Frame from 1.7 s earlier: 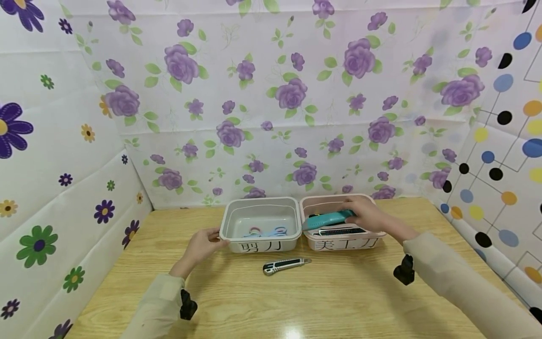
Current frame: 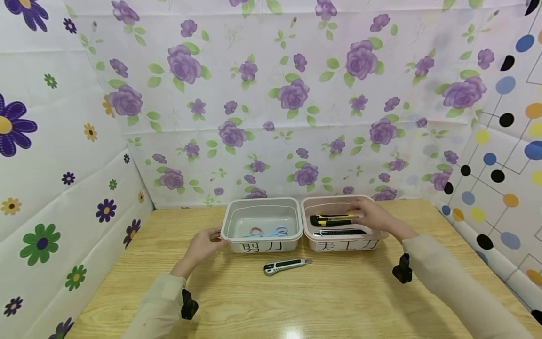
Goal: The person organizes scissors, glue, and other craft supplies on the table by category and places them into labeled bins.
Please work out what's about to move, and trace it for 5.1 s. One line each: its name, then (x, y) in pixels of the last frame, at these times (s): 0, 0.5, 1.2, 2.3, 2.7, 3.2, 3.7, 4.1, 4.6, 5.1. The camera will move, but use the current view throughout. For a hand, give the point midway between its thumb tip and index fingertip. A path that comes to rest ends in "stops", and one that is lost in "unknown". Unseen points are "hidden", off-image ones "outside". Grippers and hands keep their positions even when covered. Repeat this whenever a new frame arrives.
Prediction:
black and silver utility knife: (286, 266) (286, 266) (286, 266) (286, 266) (286, 266) (286, 272) (289, 274) (293, 267) (302, 250) (317, 228)
right hand: (342, 215) (332, 219) (300, 249) (287, 263) (286, 264) (287, 268) (292, 268) (296, 262) (304, 247) (319, 226)

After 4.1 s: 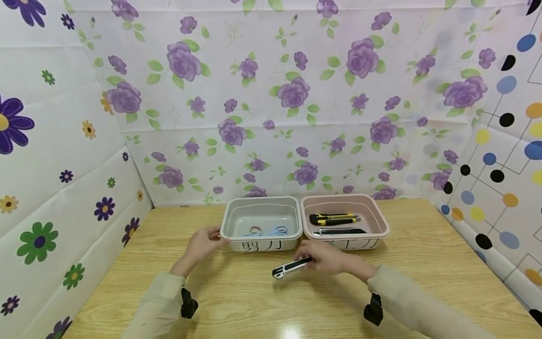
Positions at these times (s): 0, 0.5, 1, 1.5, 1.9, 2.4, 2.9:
black and silver utility knife: (293, 266) (302, 249) (317, 228) (332, 218) (337, 218) (339, 220) (338, 224)
right hand: (296, 261) (304, 246) (319, 225) (332, 216) (339, 213) stops

